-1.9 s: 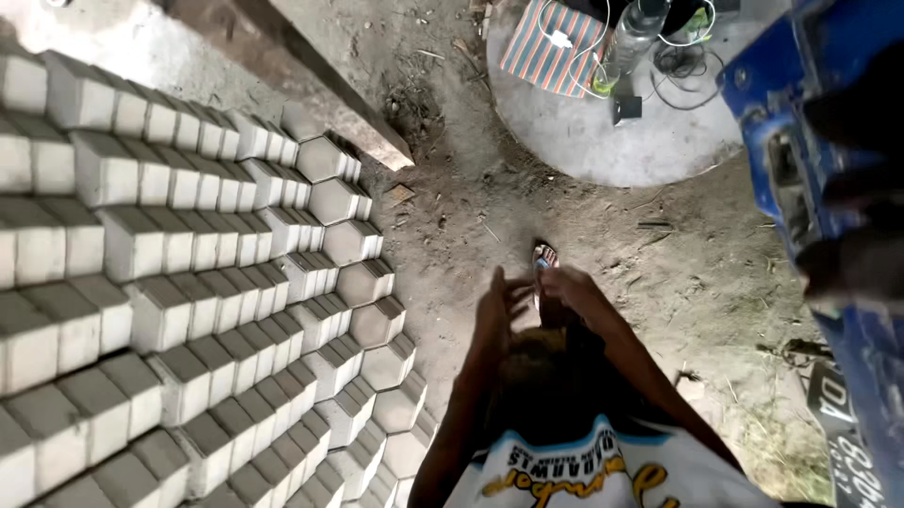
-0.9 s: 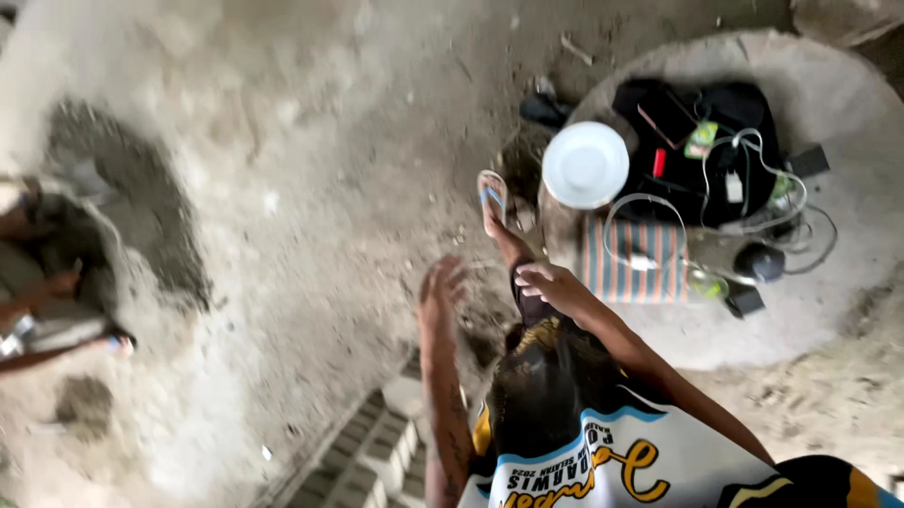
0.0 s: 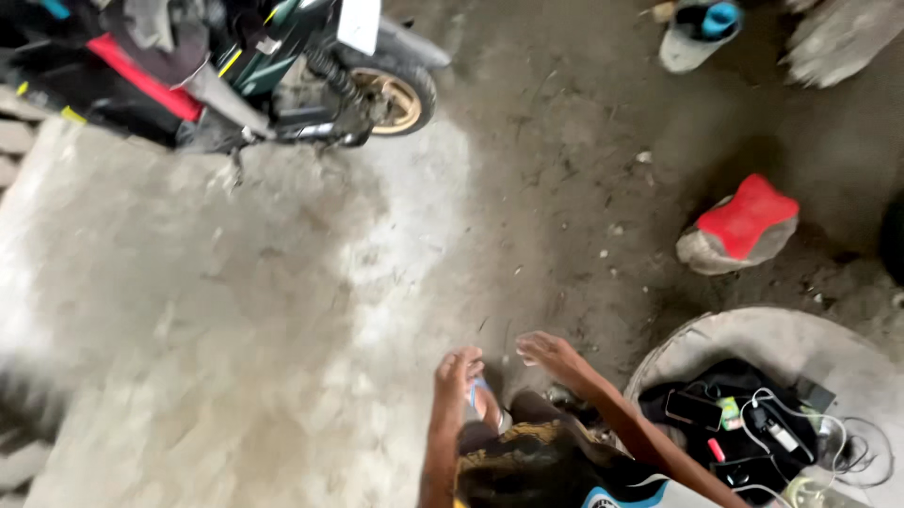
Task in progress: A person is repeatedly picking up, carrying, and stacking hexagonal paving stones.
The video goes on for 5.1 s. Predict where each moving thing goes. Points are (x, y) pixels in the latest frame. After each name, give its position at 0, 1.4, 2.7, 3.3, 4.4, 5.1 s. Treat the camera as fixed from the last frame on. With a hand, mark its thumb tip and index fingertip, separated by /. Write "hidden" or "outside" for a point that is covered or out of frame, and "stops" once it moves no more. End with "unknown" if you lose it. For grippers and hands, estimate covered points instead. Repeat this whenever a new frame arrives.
left hand: (470, 350)/(478, 349) outside outside outside outside outside
right hand: (523, 346)/(520, 344) outside outside outside outside outside

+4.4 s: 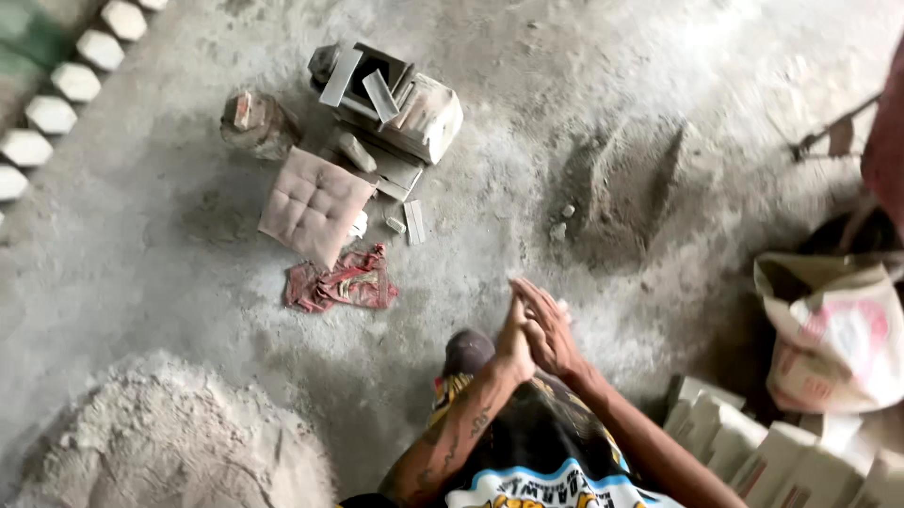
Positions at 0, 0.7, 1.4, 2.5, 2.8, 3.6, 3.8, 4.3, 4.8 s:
left hand: (515, 280)/(541, 288) outside outside outside outside outside outside outside outside
right hand: (529, 315)/(516, 279) (491, 23)/(499, 31) outside outside outside outside outside outside outside

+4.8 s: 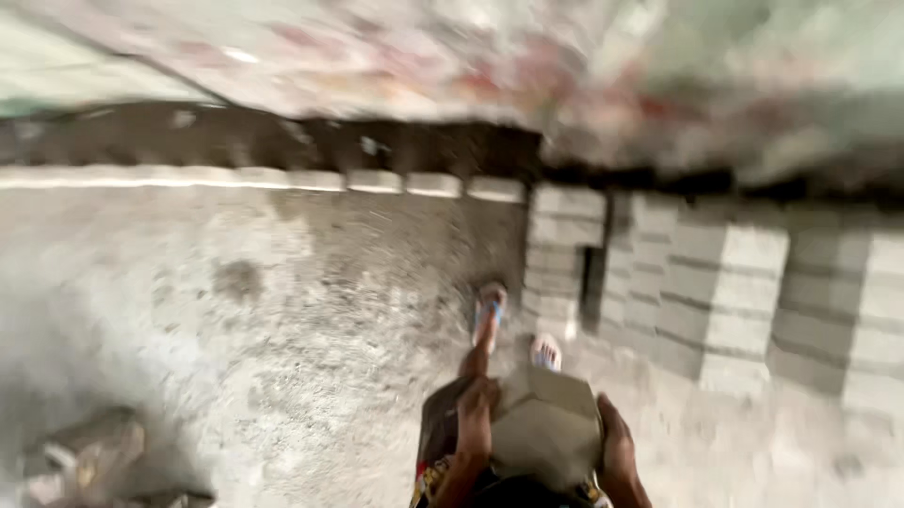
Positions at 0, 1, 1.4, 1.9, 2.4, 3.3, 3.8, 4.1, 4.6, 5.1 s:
small stack of hexagonal paving stones: (545, 428) outside outside outside outside outside outside outside outside outside
left hand: (492, 377)/(501, 372) outside outside outside outside outside outside outside outside outside
right hand: (599, 388)/(576, 408) outside outside outside outside outside outside outside outside outside

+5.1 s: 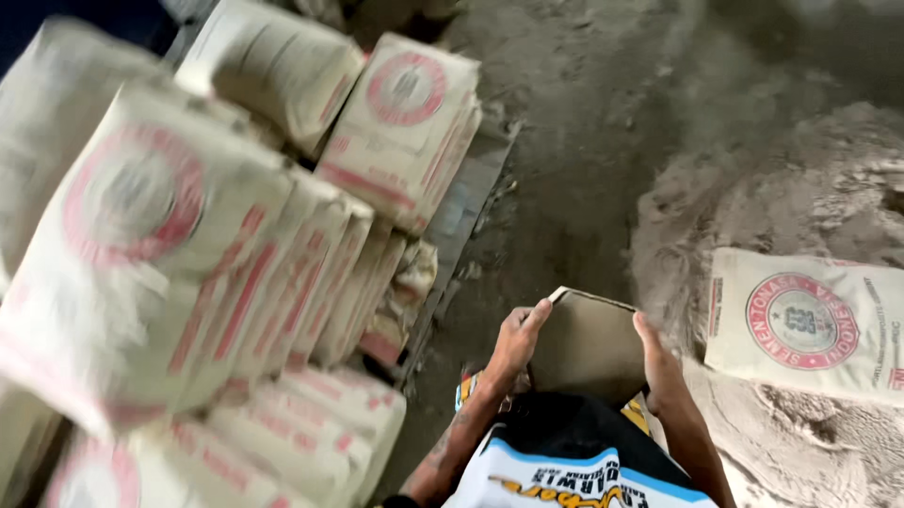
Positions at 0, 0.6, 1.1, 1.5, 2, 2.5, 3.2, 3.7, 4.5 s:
small stack of hexagonal paving stones: (588, 347) outside outside outside outside outside outside outside outside
left hand: (550, 304)/(546, 319) outside/(569, 7) outside outside outside outside outside outside outside
right hand: (623, 301)/(639, 319) outside outside outside outside outside outside outside outside

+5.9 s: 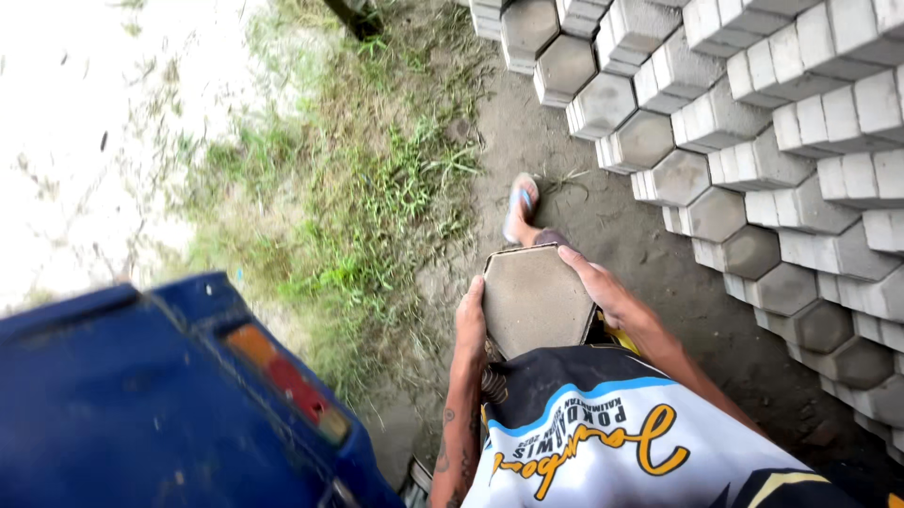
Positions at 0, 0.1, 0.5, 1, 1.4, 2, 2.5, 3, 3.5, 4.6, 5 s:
small stack of hexagonal paving stones: (537, 301) (520, 242) outside outside outside outside outside outside outside hidden hidden
left hand: (477, 276)/(488, 284) (465, 227)/(475, 241) outside outside outside outside (454, 12)/(453, 31) (450, 8)/(452, 34) (679, 218)/(692, 215) outside outside
right hand: (545, 240)/(554, 259) (521, 171)/(541, 205) outside outside outside outside outside/(474, 4) (508, 62)/(507, 84) (656, 232)/(631, 203) outside outside

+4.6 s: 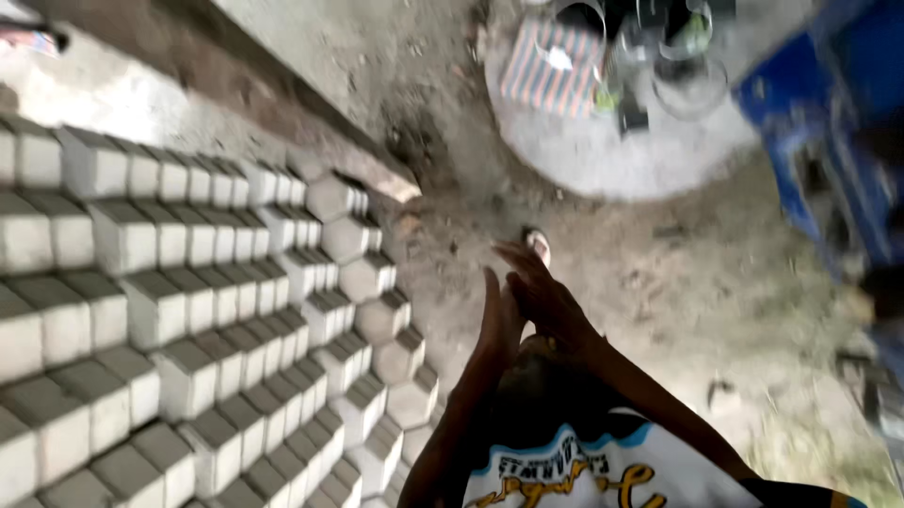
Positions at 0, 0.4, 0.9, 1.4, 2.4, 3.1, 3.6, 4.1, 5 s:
left hand: (484, 257)/(525, 251) (428, 3)/(452, 9) outside outside outside outside outside unknown
right hand: (519, 266)/(502, 241) (465, 46)/(461, 53) outside outside outside outside outside outside outside

